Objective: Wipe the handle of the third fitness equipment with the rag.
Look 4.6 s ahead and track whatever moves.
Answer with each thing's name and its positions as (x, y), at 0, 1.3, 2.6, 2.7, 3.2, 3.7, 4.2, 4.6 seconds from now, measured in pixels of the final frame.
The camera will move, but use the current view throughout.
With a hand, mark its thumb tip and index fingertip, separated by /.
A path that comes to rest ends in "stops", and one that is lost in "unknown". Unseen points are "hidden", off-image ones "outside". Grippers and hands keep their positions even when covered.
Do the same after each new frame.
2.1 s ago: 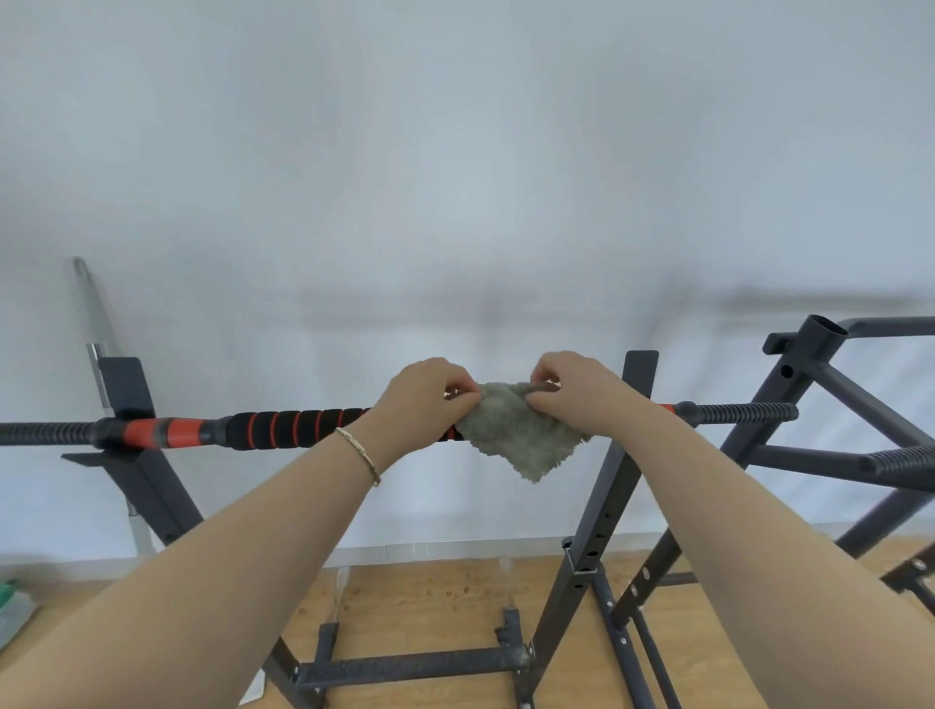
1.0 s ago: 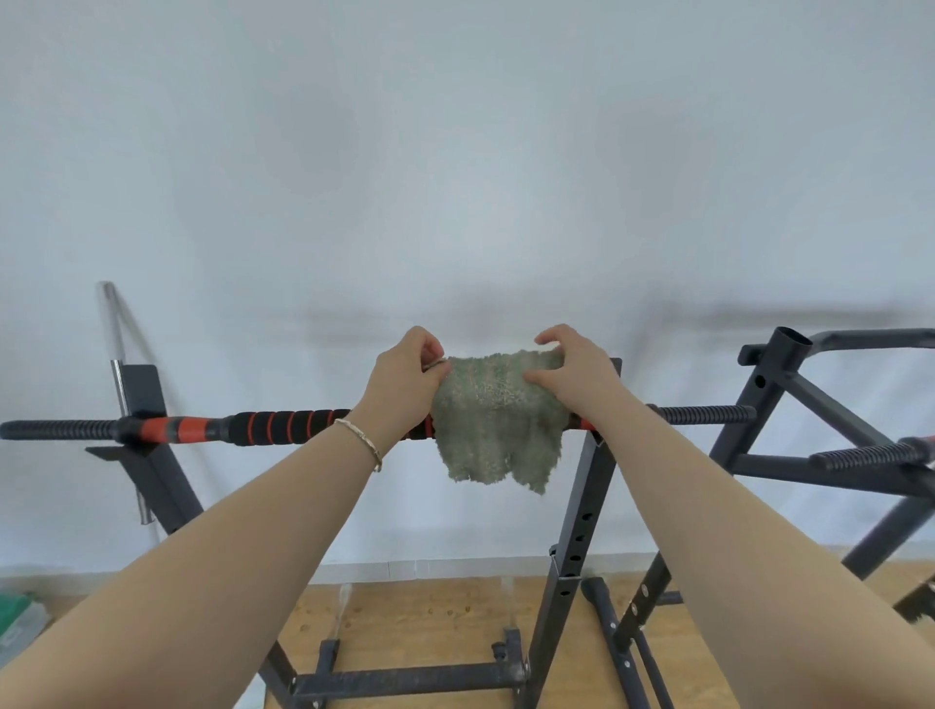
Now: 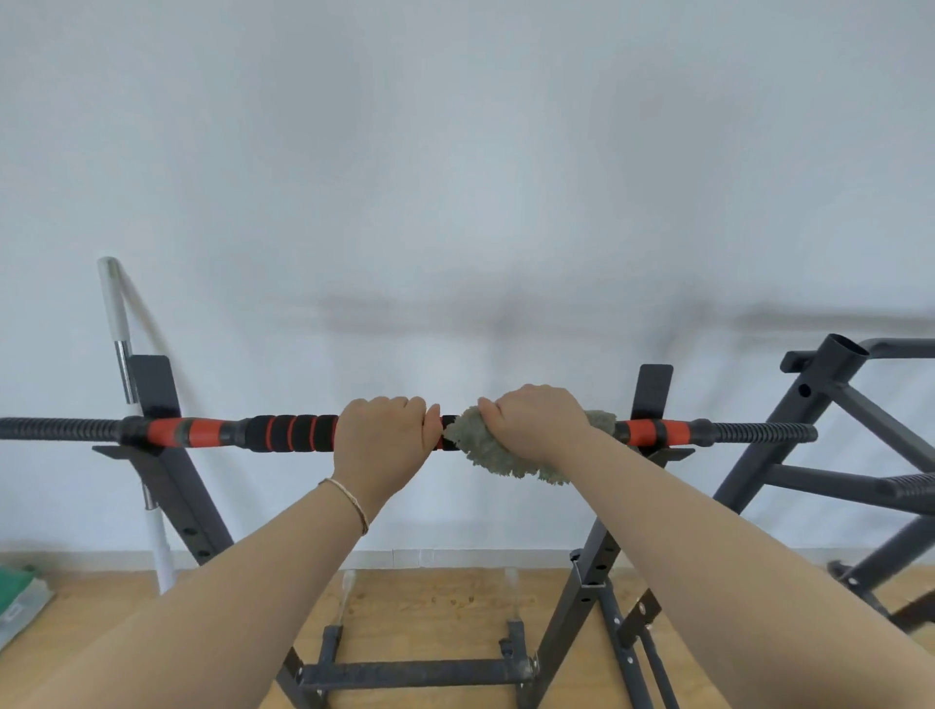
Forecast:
gray-green rag: (519, 444) (520, 452) (529, 435) (525, 436) (519, 436) (511, 439) (493, 443) (503, 444)
left hand: (429, 408)/(403, 440) (424, 406)/(402, 428) (381, 409)/(372, 417) (378, 403)/(378, 405) (396, 403)/(369, 443) (366, 437)/(370, 428) (370, 412)/(356, 429) (362, 403)/(331, 441)
right hand: (485, 393)/(518, 427) (487, 395)/(514, 429) (479, 413)/(500, 422) (488, 416)/(495, 420) (487, 431)/(491, 436) (483, 433)/(481, 430) (441, 416)/(452, 419) (464, 430)/(464, 439)

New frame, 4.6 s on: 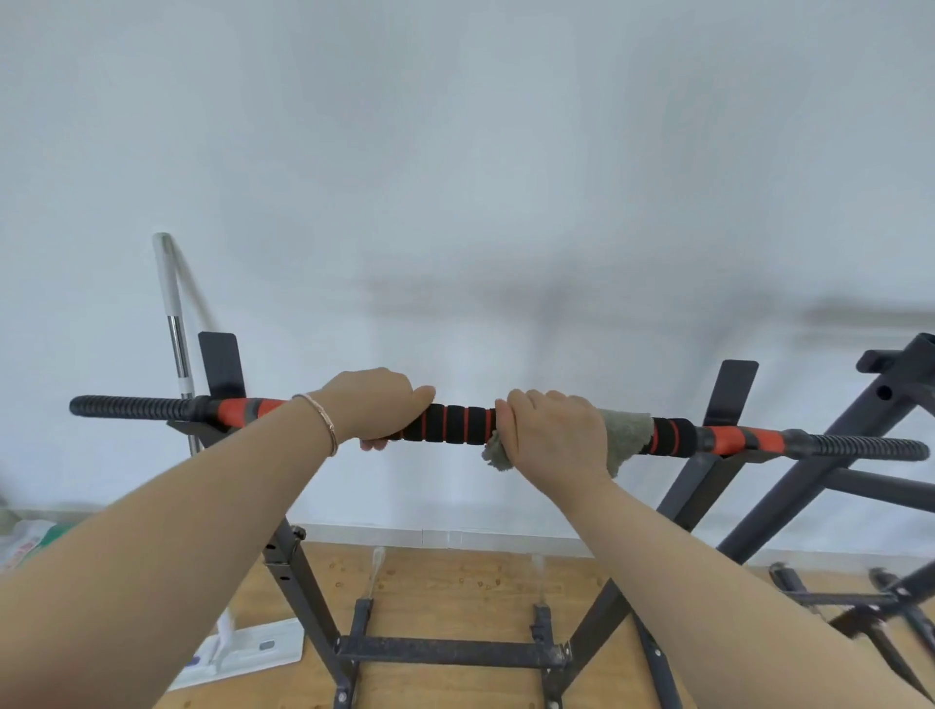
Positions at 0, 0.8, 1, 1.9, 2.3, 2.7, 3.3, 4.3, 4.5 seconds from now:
gray-green rag: (570, 437) (558, 428) (537, 428) (519, 428) (524, 423) (516, 419) (489, 443) (488, 433) (495, 426)
left hand: (422, 388)/(391, 426) (413, 393)/(400, 404) (397, 414)/(394, 413) (370, 427)/(371, 425) (374, 409)/(378, 399) (380, 398)/(369, 409) (356, 416)/(363, 406) (347, 395)/(321, 431) (327, 408)/(339, 396)
right hand: (527, 421)/(529, 430) (503, 394)/(514, 415) (496, 396)/(507, 401) (464, 387)/(472, 406) (462, 404)/(491, 416) (484, 413)/(475, 404) (450, 395)/(468, 415) (419, 409)/(445, 426) (440, 414)/(445, 407)

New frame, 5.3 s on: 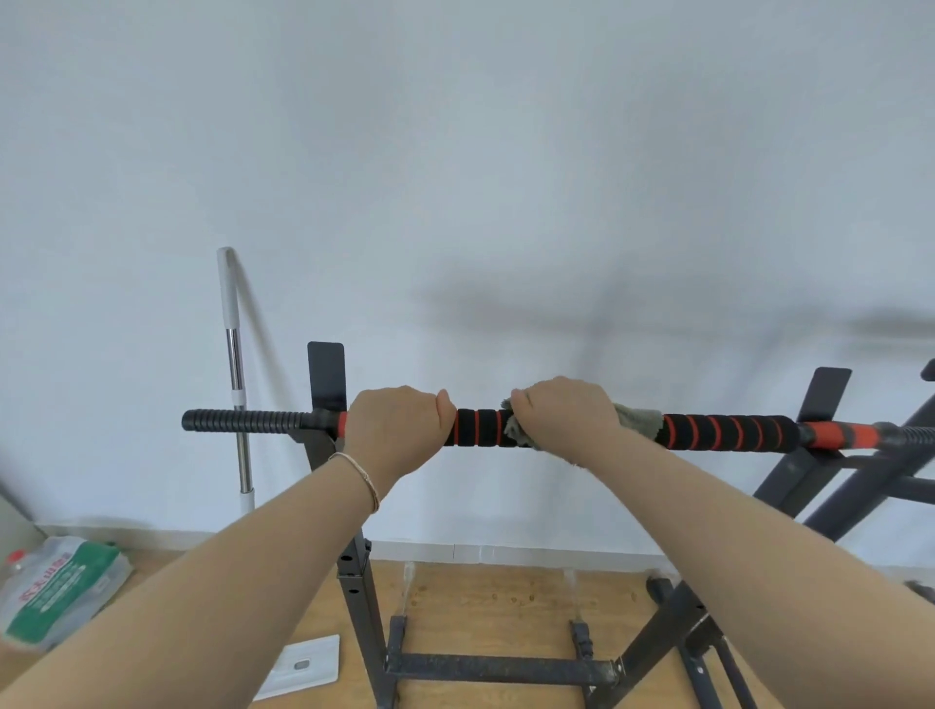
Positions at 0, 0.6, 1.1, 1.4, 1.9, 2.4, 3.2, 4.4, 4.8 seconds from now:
gray-green rag: (584, 425) (603, 423) (574, 421) (554, 435) (538, 434) (504, 435) (503, 425) (567, 435) (622, 427)
black and red barbell bar: (584, 430) (586, 425) (590, 429) (590, 432) (603, 434) (593, 430) (594, 429) (583, 425) (588, 430)
left hand: (427, 419)/(418, 424) (413, 410)/(419, 405) (408, 407)/(419, 400) (403, 413)/(412, 406) (378, 409)/(391, 407) (382, 405)/(392, 407) (397, 403)/(411, 389) (475, 422)/(489, 418) (497, 399)/(489, 427)
right hand: (524, 412)/(533, 413) (506, 399)/(517, 414) (495, 397)/(495, 406) (483, 415)/(512, 424) (497, 407)/(496, 411) (480, 394)/(481, 410) (493, 412)/(498, 413) (579, 407)/(607, 426) (586, 370)/(584, 397)

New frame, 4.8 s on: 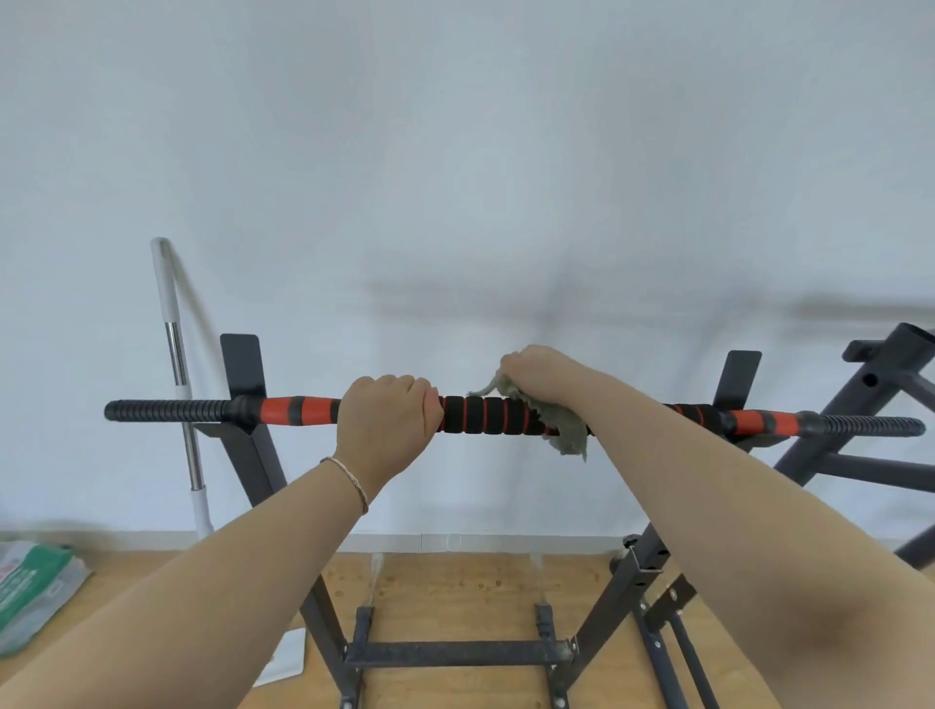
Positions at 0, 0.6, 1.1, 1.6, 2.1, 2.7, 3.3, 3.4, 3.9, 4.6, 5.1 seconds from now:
gray-green rag: (546, 412) (472, 415) (507, 360) (451, 417) (445, 351) (429, 415) (428, 380) (423, 379) (350, 389) (383, 414) (334, 424)
black and red barbell bar: (523, 417) (525, 413) (528, 420) (532, 417) (531, 419) (548, 420) (537, 415) (537, 415) (537, 415) (532, 414) (537, 421)
left hand: (415, 387)/(410, 415) (375, 401)/(391, 386) (361, 419)/(377, 398) (347, 399)/(372, 368) (328, 401)/(342, 393) (309, 402)/(333, 384) (396, 357)/(399, 376) (385, 355)/(390, 372) (249, 321)/(253, 331) (399, 398)/(377, 398) (333, 396)/(343, 376)
right hand: (511, 357)/(510, 383) (479, 375)/(502, 403) (525, 298)/(491, 341) (441, 391)/(452, 407) (441, 309)/(449, 345) (367, 390)/(405, 421) (417, 289)/(393, 346) (416, 284)/(389, 348) (408, 306)/(413, 319) (429, 366)/(460, 412) (451, 380)/(469, 407)

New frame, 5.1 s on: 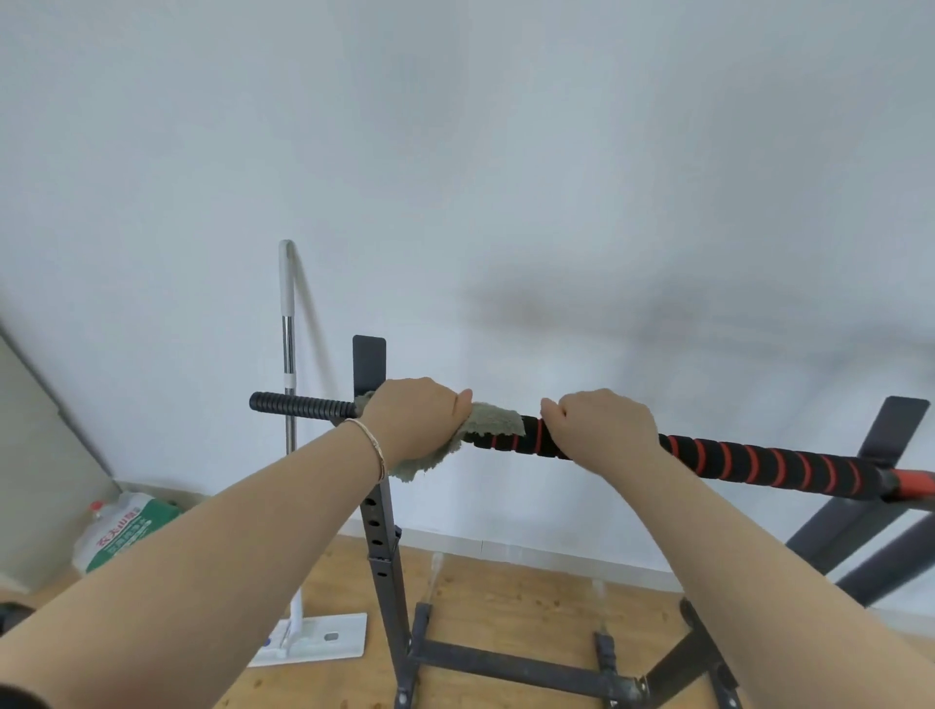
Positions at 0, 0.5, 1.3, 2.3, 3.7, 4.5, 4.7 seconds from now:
gray-green rag: (446, 430) (440, 434) (429, 442) (398, 406) (264, 399) (269, 357) (317, 373)
black and red barbell bar: (646, 449) (647, 448) (630, 445) (608, 424) (547, 422) (535, 423) (535, 423)
left hand: (448, 402)/(456, 384) (435, 402)/(437, 398) (457, 397)/(415, 425) (402, 403)/(365, 388) (281, 386)/(243, 384) (253, 320)/(255, 342) (310, 329)/(311, 352)
right hand: (563, 398)/(581, 428) (524, 393)/(533, 410) (488, 391)/(505, 417) (463, 370)/(467, 398) (362, 393)/(411, 397) (311, 345)/(325, 350) (321, 346)/(333, 367)

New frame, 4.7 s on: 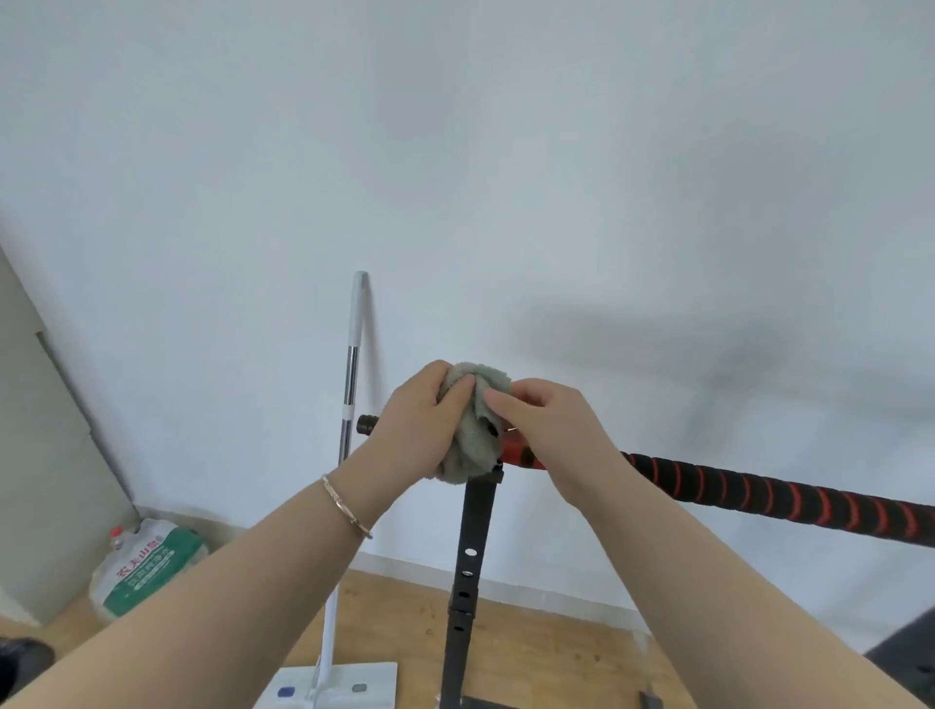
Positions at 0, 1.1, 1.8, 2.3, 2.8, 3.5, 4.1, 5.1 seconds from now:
gray-green rag: (472, 421) (523, 469) (516, 480) (555, 478) (559, 518) (604, 476) (594, 482) (654, 487)
black and red barbell bar: (767, 496) (798, 493) (775, 487) (768, 489) (761, 486) (787, 493) (789, 493) (783, 489)
left hand: (465, 374)/(460, 397) (502, 421)/(487, 445) (466, 406)/(433, 448) (445, 423)/(434, 449) (436, 460)/(458, 426) (467, 407)/(470, 423) (543, 447)/(555, 446) (574, 453)/(584, 466)
right hand: (482, 394)/(489, 415) (519, 450)/(547, 451) (508, 460)/(543, 447) (569, 430)/(571, 452) (520, 466)/(566, 462) (595, 415)/(610, 430) (610, 454)/(626, 452) (639, 469)/(675, 477)

